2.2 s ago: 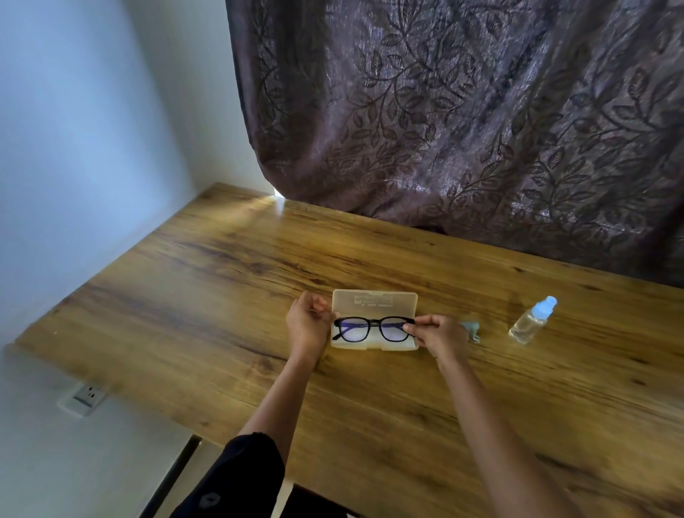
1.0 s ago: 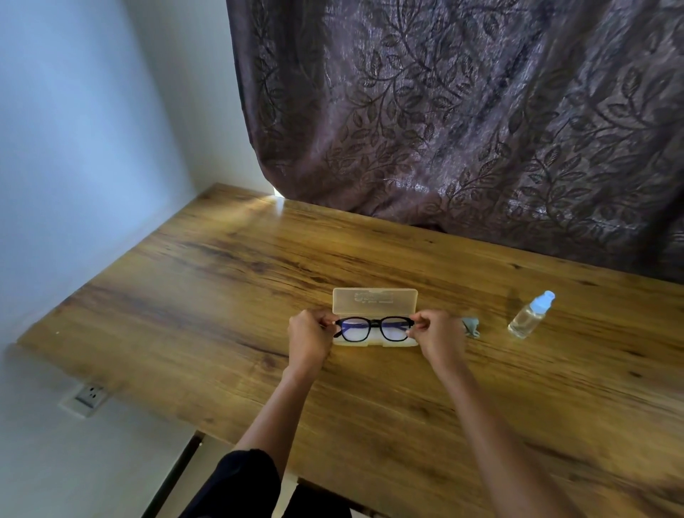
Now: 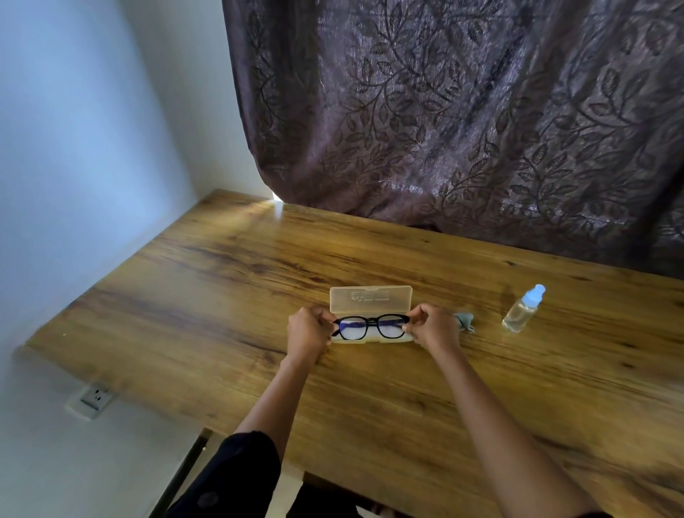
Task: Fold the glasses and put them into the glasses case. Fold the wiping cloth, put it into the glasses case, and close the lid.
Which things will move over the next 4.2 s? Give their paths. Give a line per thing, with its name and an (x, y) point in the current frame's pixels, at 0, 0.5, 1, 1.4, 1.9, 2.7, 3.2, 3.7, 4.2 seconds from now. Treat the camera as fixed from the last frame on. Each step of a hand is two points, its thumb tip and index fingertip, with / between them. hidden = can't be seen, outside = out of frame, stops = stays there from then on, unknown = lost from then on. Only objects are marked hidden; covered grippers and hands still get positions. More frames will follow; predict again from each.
black-framed glasses: (372, 326) (373, 327) (372, 328) (373, 322) (372, 323) (378, 305) stops
grey-green wiping cloth: (464, 321) (464, 321) (464, 321) (464, 321) (464, 321) (464, 321) (464, 321) (465, 321) (464, 307)
left hand: (330, 324)/(335, 322) (331, 327)/(334, 322) (329, 326)/(335, 322) (329, 320)/(335, 317) (330, 321)/(335, 316) (347, 296)/(350, 293) (429, 290)/(432, 284) (454, 325)/(453, 317) (457, 305)/(458, 307)
right hand: (401, 328)/(406, 320) (401, 329)/(407, 320) (401, 327)/(408, 318) (412, 320)/(409, 314) (407, 322)/(407, 316) (418, 302)/(416, 305) (477, 310)/(469, 308) (476, 320)/(478, 314) (473, 311)/(469, 310)

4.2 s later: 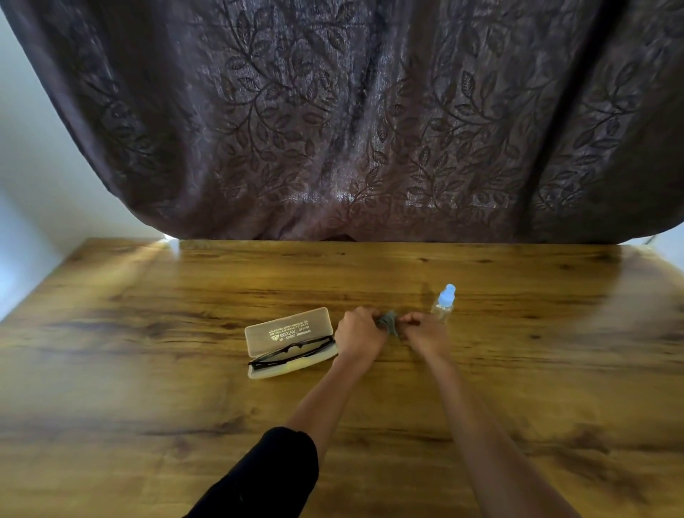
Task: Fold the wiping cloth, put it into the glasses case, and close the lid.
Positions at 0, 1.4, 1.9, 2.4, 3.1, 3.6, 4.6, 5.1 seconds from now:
grey-green wiping cloth: (387, 323) (337, 223) (343, 229) (335, 236) (351, 233) (344, 230) (346, 219) (350, 233)
left hand: (380, 321)/(382, 321) (335, 204)/(341, 193) (350, 210)/(344, 204) (349, 210)/(340, 197) (340, 236)/(346, 221) (322, 227)/(333, 211) (335, 216)/(332, 198) (338, 235)/(309, 197)
right hand: (398, 321)/(394, 321) (345, 199)/(336, 194) (348, 192)/(344, 192) (348, 189)/(343, 189) (379, 179)/(374, 169) (364, 203)/(357, 194) (361, 213)/(359, 212) (355, 235)/(358, 223)

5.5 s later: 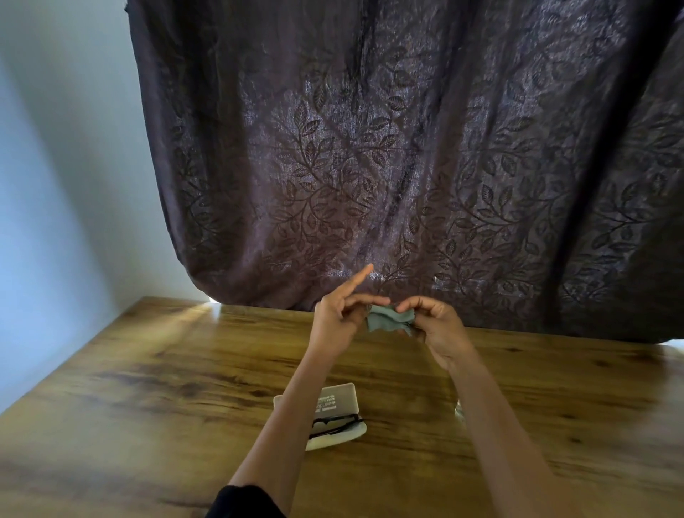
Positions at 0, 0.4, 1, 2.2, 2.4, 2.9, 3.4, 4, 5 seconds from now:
black-framed glasses: (328, 426) (328, 426) (328, 426) (328, 426) (328, 426) (328, 426) (328, 426) (328, 426) (309, 426)
translucent plastic glasses case: (326, 417) (326, 417) (326, 417) (319, 416) (320, 417) (320, 422) (320, 421) (321, 423) (332, 402)
grey-green wiping cloth: (390, 318) (386, 314) (373, 323) (343, 386) (347, 386) (344, 396) (323, 424) (329, 427) (338, 409)
left hand: (368, 308)/(372, 262) (363, 289)/(377, 312) (365, 316)/(367, 313) (278, 401)/(276, 401) (274, 403)/(277, 399) (275, 402)/(279, 394) (273, 404)/(281, 392) (274, 406)/(283, 394) (281, 392)/(301, 392)
right hand: (400, 316)/(396, 311) (402, 313)/(397, 311) (374, 318)/(373, 318) (343, 384)/(352, 381) (347, 382)/(355, 380) (343, 390)/(346, 387) (328, 419)/(331, 415) (357, 395)/(371, 398) (372, 405)/(372, 380)

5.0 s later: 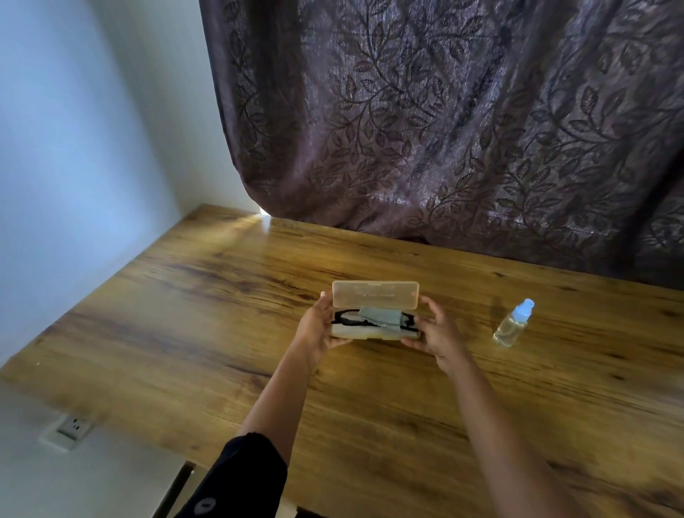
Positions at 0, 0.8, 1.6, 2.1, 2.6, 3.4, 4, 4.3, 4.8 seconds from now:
translucent plastic glasses case: (375, 310) (375, 312) (384, 315) (387, 320) (398, 325) (385, 329) stops
left hand: (328, 295)/(346, 298) (337, 283)/(355, 299) (355, 311)/(349, 313) (360, 318)/(349, 315) (371, 319)/(361, 310) (356, 315)/(347, 306) (367, 296)/(364, 285) (410, 294)/(422, 279) (454, 299)/(471, 289)
right hand: (413, 318)/(415, 297) (409, 320)/(412, 300) (413, 320)/(415, 316) (415, 327)/(419, 321) (427, 329)/(432, 326) (415, 333)/(422, 332) (451, 325)/(444, 320) (525, 332)/(519, 324) (514, 343)/(528, 327)

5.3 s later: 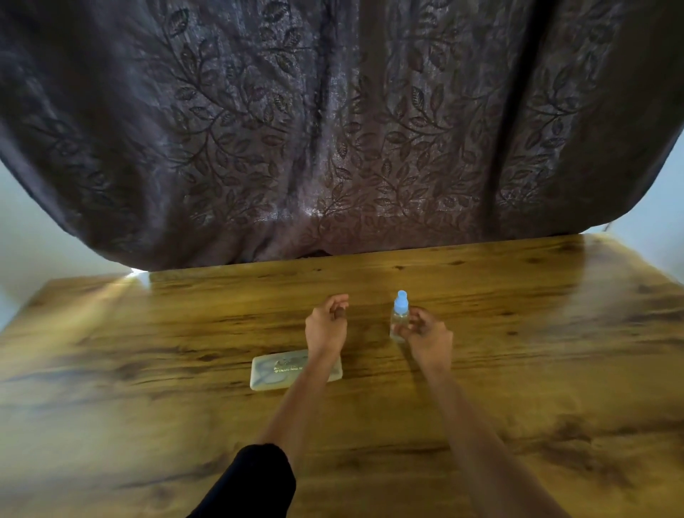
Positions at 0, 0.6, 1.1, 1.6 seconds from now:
small clear spray bottle with blue cap: (400, 317) (360, 343) stops
left hand: (337, 308)/(348, 295) (266, 352)/(278, 333) (261, 361)/(272, 340) (265, 352)/(275, 331)
right hand: (393, 325)/(408, 310) (351, 352)/(367, 332) (350, 359)/(365, 335) (369, 338)/(371, 314)

